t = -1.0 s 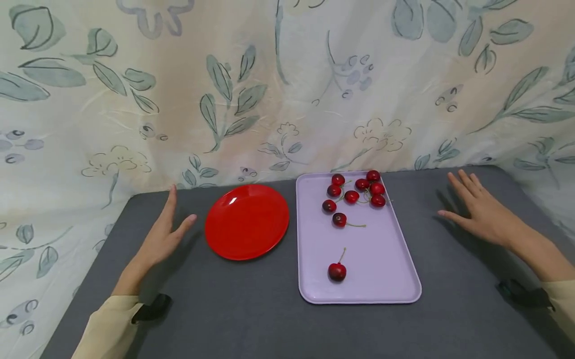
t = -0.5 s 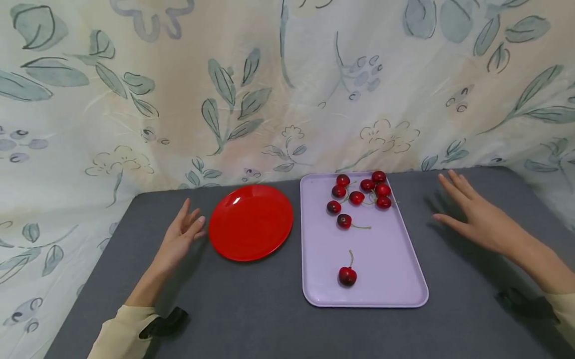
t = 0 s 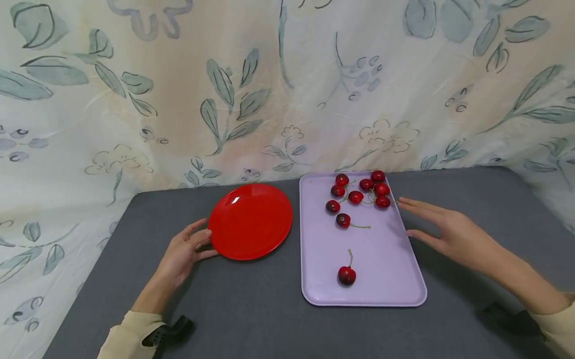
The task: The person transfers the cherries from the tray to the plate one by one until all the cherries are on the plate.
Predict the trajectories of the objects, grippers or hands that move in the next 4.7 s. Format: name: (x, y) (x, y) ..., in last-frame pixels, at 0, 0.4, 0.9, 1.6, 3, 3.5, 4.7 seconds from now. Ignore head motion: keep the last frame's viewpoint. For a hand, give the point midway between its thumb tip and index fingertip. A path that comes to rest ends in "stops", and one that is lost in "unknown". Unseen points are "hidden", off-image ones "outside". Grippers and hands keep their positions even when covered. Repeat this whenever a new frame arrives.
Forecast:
red cherry: (347, 276) (347, 276) (347, 276) (345, 277) (324, 256) (308, 219) (258, 194)
right hand: (408, 223) (382, 242) (360, 258) (349, 262) (340, 250) (325, 227) (274, 202)

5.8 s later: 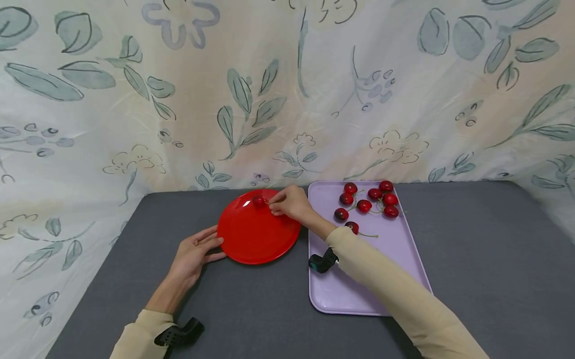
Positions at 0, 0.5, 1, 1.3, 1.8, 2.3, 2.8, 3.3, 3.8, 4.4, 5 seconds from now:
red cherry: (352, 227) (352, 227) (352, 227) (352, 227) (352, 227) (352, 227) (352, 227) (351, 230) (353, 226) (354, 218) (337, 201)
right hand: (270, 205) (271, 206) (273, 205) (281, 198) (310, 192) (346, 209) (366, 223) (363, 236) (364, 234) (366, 226) (349, 212)

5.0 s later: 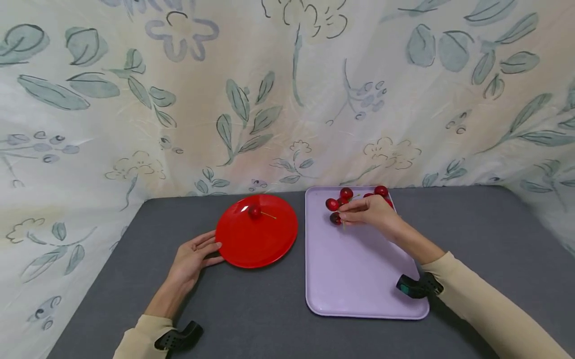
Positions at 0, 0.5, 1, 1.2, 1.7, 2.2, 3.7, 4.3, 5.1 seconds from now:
red cherry: (332, 204) (312, 202) (302, 198) (295, 200) (282, 203) (269, 202) (262, 207) stops
right hand: (343, 215) (322, 212) (311, 207) (304, 209) (289, 211) (276, 210) (275, 209) (295, 194) (370, 197)

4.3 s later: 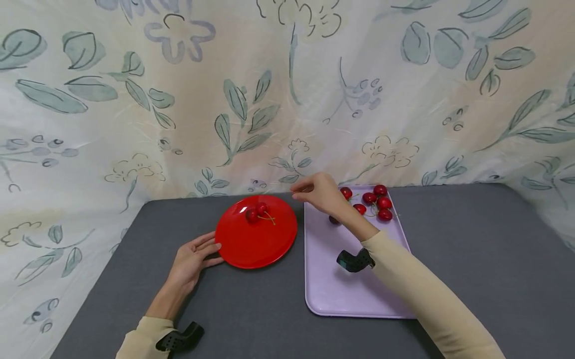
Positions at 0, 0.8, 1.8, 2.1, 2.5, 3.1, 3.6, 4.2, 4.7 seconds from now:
red cherry: (359, 209) (359, 209) (359, 209) (359, 209) (364, 209) (367, 209) (346, 208) (317, 215) (291, 221)
right hand: (294, 193) (369, 196) (379, 213) (380, 212) (380, 207) (378, 197) (360, 195) (332, 203) (305, 209)

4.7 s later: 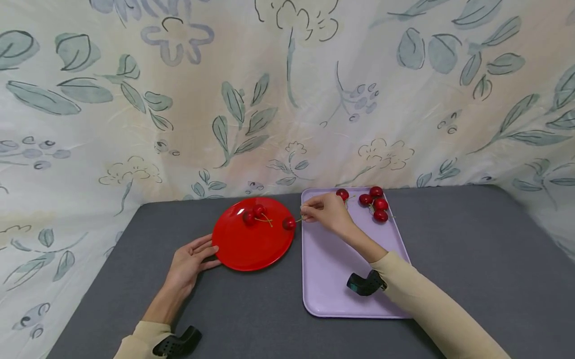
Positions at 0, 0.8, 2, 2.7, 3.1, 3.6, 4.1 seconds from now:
red cherry: (289, 223) (259, 226) (254, 223) (253, 232) stops
right hand: (303, 211) (272, 213) (269, 214) (273, 211) (277, 207) (308, 206) (361, 195)

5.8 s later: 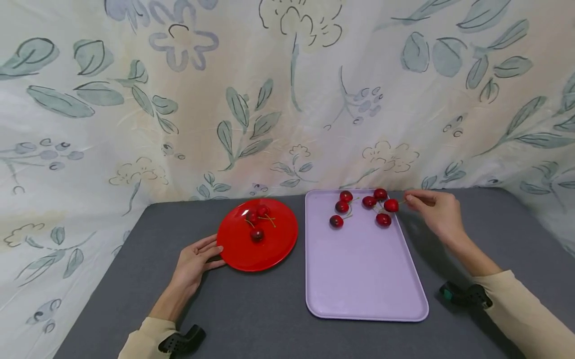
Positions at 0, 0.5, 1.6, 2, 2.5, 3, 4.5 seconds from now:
red cherry: (391, 205) (372, 204) (307, 218) (282, 222) (263, 220) (261, 224) (263, 225)
right hand: (409, 195) (390, 194) (322, 206) (297, 210) (280, 211) (276, 217) (320, 194)

